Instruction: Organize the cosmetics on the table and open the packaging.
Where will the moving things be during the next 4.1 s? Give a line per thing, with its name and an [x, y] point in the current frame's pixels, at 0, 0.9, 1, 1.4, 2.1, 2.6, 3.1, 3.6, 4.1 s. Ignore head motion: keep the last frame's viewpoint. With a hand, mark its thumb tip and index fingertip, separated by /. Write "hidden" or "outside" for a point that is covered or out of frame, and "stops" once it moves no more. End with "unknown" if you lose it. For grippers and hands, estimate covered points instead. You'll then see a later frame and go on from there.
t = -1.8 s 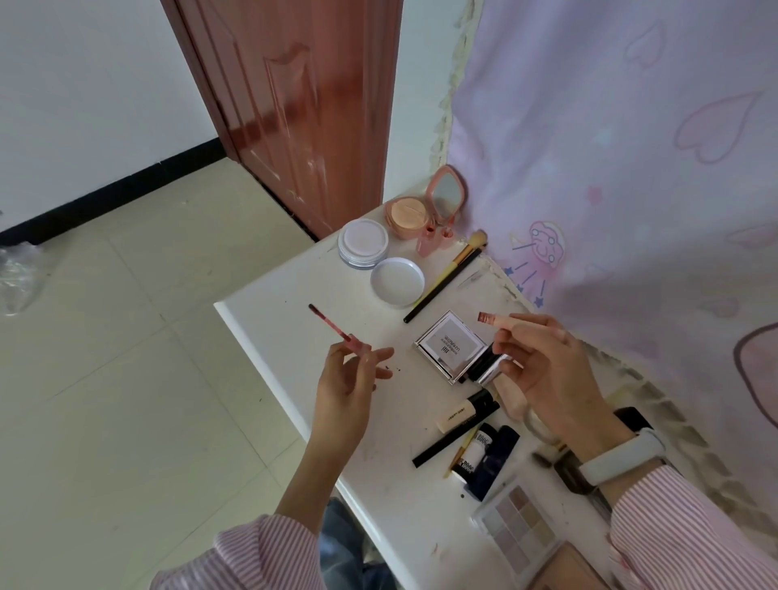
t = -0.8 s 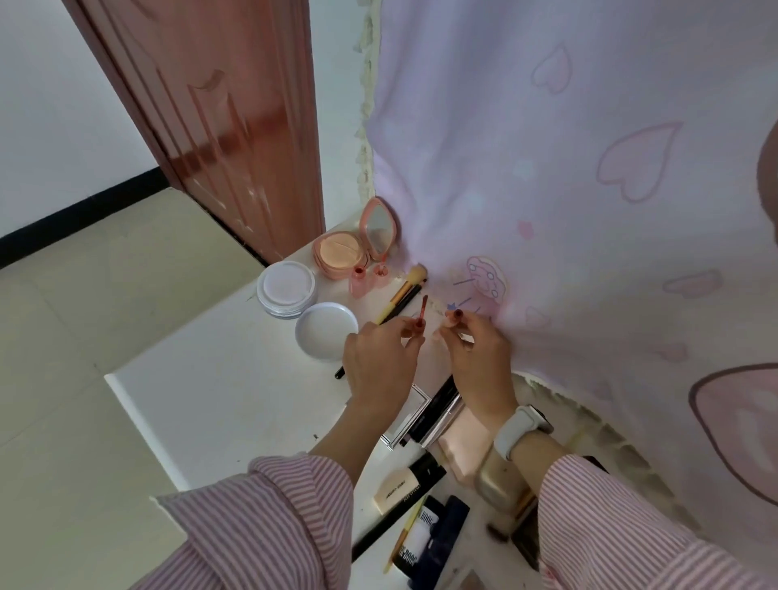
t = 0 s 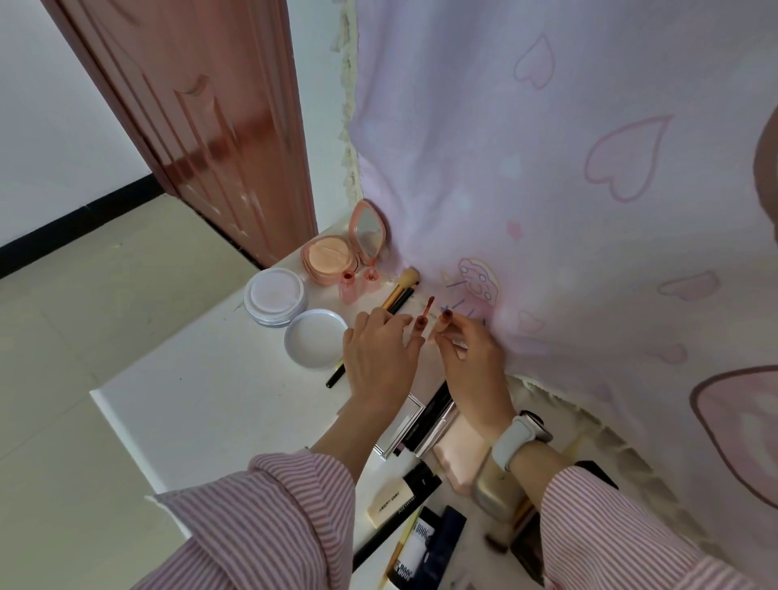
silver square powder compact: [400, 426] [349, 416] [329, 404] [233, 459] [198, 460] [220, 444] [185, 440] [162, 429] [167, 424]
left hand: [419, 320]/[406, 311] [265, 441]/[280, 428] [263, 435]/[292, 425] [182, 421]/[252, 412] [193, 409]/[225, 423] [203, 404]/[250, 411] [176, 405]/[205, 424] [157, 394]/[215, 398] [153, 399]/[212, 395]
right hand: [437, 328]/[435, 313] [346, 406]/[357, 357] [326, 409]/[345, 381] [234, 484]/[238, 442] [232, 464]/[207, 426] [250, 456]/[238, 419] [231, 438]/[217, 401] [204, 424]/[182, 410] [216, 366]/[223, 361]

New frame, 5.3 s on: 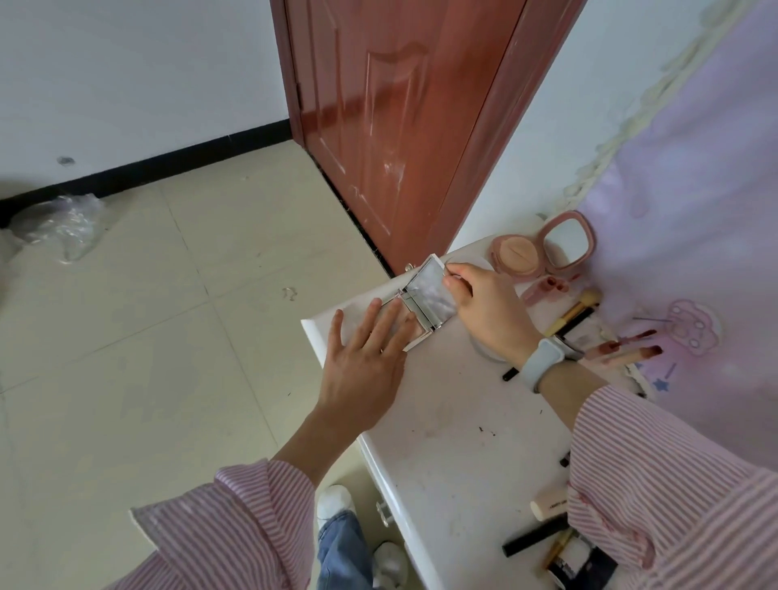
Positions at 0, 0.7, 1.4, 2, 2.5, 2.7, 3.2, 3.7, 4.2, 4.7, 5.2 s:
black eyebrow pencil: hidden hidden [601, 441] [597, 471] [546, 479] [531, 420] [450, 371] [434, 364] stops
black pencil cap: hidden hidden hidden hidden hidden [420, 461] [445, 412] [440, 373] stops
black eyebrow pencil: [623, 420] [623, 420] [623, 420] [623, 420] [623, 420] [623, 420] [623, 420] [592, 446] [583, 436] [561, 470] [453, 455]
left hand: [397, 351]/[402, 324] [407, 371]/[413, 329] [477, 453]/[464, 409] [542, 472]/[531, 429] [521, 485]/[508, 457] [423, 458]/[420, 434] [437, 416]/[437, 407] [484, 446]/[485, 419] [493, 464]/[490, 432] [549, 477]/[544, 464] [466, 469]/[452, 443]
right hand: [450, 272]/[442, 272] [540, 332]/[528, 314] [573, 435]/[558, 420] [616, 448]/[623, 445] [562, 456]/[560, 460] [560, 409]/[557, 408] [503, 367]/[483, 350] [600, 442]/[585, 428] [587, 435]/[577, 428] [584, 461]/[584, 468] [562, 420]/[549, 420]

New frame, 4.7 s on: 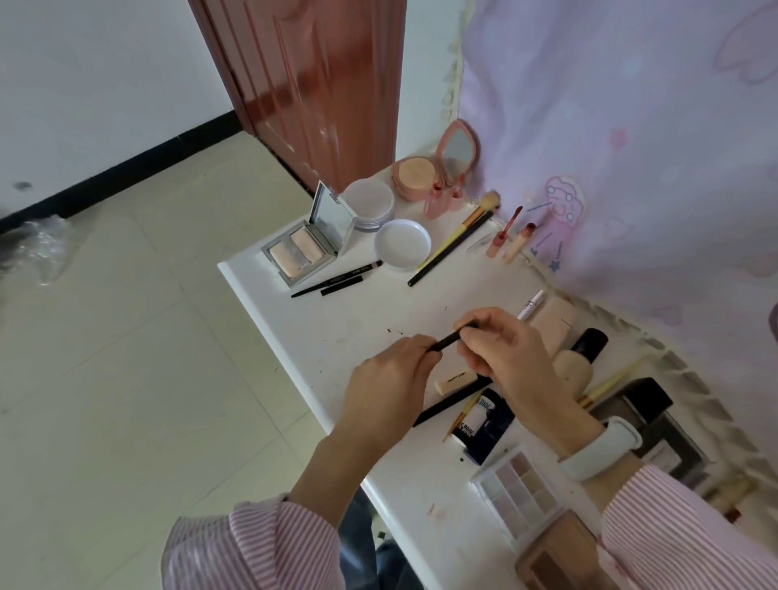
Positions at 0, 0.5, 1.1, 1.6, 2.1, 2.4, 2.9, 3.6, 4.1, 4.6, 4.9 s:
black eyebrow pencil: [445, 342] [354, 351] [363, 337] [366, 301] stops
black pencil cap: hidden [435, 315] [356, 284] stops
silver mascara tube: [530, 308] [530, 308] [530, 308] [530, 308] [505, 337] [494, 348] [490, 344] [436, 347] [421, 341] [422, 338] [430, 315]
left hand: [431, 348]/[434, 342] [366, 359]/[355, 341] [350, 346]/[358, 336] [355, 314]/[351, 296] [395, 364]/[394, 335] [395, 363]/[395, 337] [394, 363]/[394, 338] [429, 352]/[416, 339] [394, 341]/[398, 337] [399, 340]/[401, 328] [402, 311]/[398, 310]
right hand: [458, 327]/[452, 329] [449, 303]/[440, 306] [420, 274]/[404, 271] [542, 303]/[534, 292] [502, 318]/[516, 287] [513, 323]/[491, 300] [510, 313]/[492, 307] [456, 312]/[468, 344] [471, 311]/[455, 315] [480, 297]/[466, 304] [502, 286]/[495, 290]

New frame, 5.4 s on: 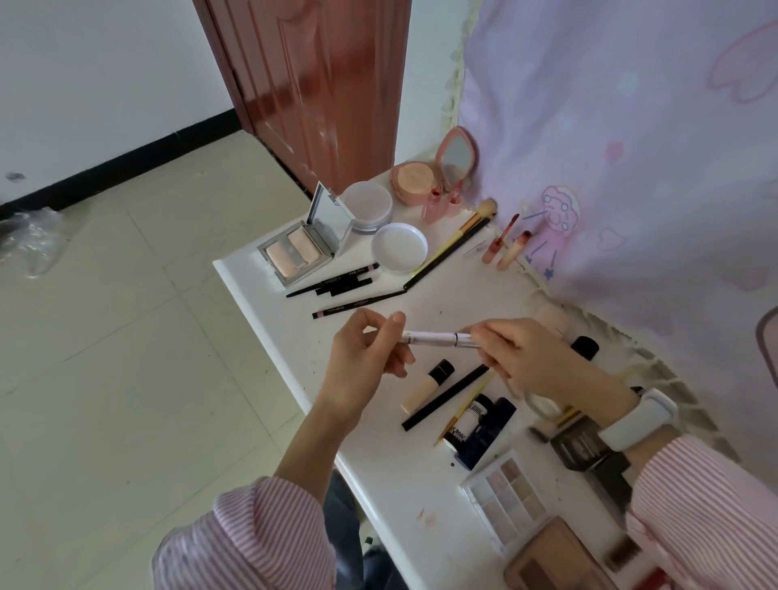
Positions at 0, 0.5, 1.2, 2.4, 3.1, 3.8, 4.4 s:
silver mascara tube: [425, 338] [391, 328] [467, 256] [481, 256] stops
mascara wand with silver handle: hidden [543, 295] [514, 267] [503, 271] stops
small cream liquid blush bottle: [419, 393] [419, 393] [419, 393] [419, 393] [410, 360] [411, 365] [372, 316]
small black blush applicator cap: [441, 371] [441, 371] [441, 371] [441, 371] [438, 355] [439, 362] [520, 310]
left hand: [400, 313]/[395, 334] [373, 341]/[393, 340] [466, 268]/[463, 255] [432, 369]/[423, 344] [405, 358]/[404, 352] [399, 362]/[407, 357] [376, 321]/[391, 311]
right hand: [468, 331]/[455, 348] [560, 296]/[550, 287] [500, 278]/[504, 274] [468, 376]/[463, 361] [430, 337]/[432, 359] [440, 351]/[431, 355] [512, 317]/[502, 307]

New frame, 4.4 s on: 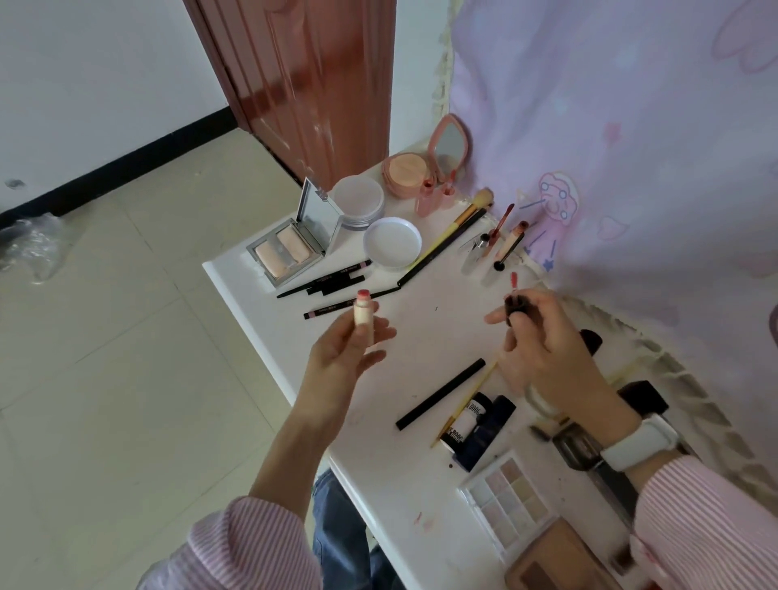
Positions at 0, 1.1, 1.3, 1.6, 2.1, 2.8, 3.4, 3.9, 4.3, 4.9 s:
small cream liquid blush bottle: [363, 315] [457, 271] stops
small black blush applicator cap: [517, 305] [479, 294] stops
flat peach-pink bottle: [538, 339] [538, 339] [538, 339] [537, 345] [608, 335] [357, 468] [335, 346] [346, 339] [341, 348] [341, 348]
peach-pink bottle cap: hidden hidden hidden hidden hidden [427, 416] [375, 378] [372, 367] stops
beige foundation bottle: [542, 400] [542, 400] [542, 400] [542, 400] [542, 400] [542, 400] [542, 400] [540, 394] [539, 391] [581, 543]
black foundation cap with spatula: [588, 341] [588, 341] [588, 341] [588, 341] [588, 341] [588, 341] [588, 341] [588, 341] [571, 337] [601, 426]
left hand: [367, 321]/[382, 310] [437, 314]/[433, 284] [427, 348]/[427, 321] [433, 349]/[427, 328] [431, 351]/[427, 326] [387, 448]/[383, 444] [332, 342]/[329, 339] [343, 362]/[336, 338] [360, 409]/[356, 383] [547, 560]/[498, 444]
right hand: [509, 312]/[498, 302] [518, 305]/[526, 289] [517, 329]/[522, 286] [518, 350]/[517, 297] [565, 315]/[562, 283] [419, 417]/[408, 404] [379, 356]/[382, 350] [514, 342]/[534, 330] [542, 354]/[591, 319] [560, 437]/[595, 376]

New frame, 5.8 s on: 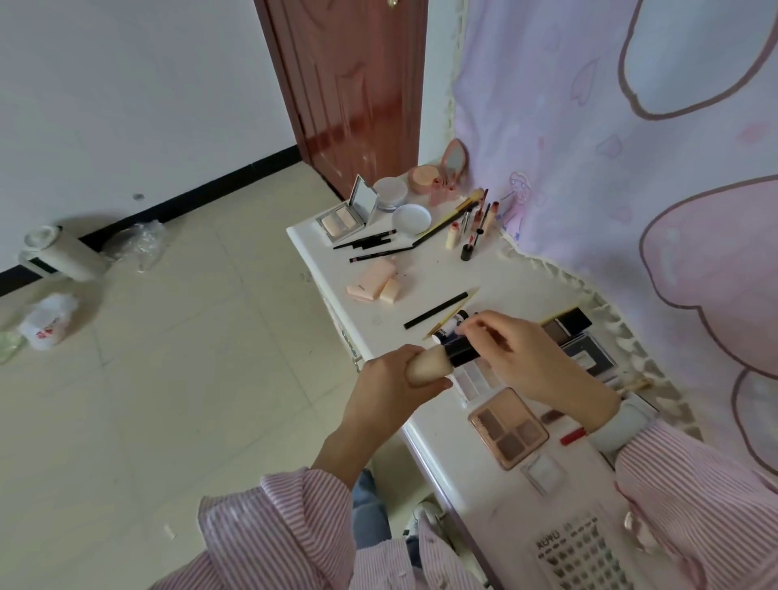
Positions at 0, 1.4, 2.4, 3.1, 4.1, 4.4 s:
beige foundation bottle: [428, 365] [438, 329] [436, 329] [433, 326] [418, 272] [432, 257]
black foundation cap with spatula: [462, 349] [485, 293] [498, 281] [516, 283] [537, 277] [509, 275]
left hand: [449, 381]/[433, 355] [459, 343]/[440, 316] [457, 342]/[436, 313] [457, 337]/[435, 309] [436, 273]/[429, 267] [445, 262]/[432, 250]
right hand: [465, 326]/[457, 338] [482, 293]/[469, 282] [497, 284]/[482, 268] [518, 290]/[501, 276] [546, 280]/[535, 268] [505, 280]/[497, 265]

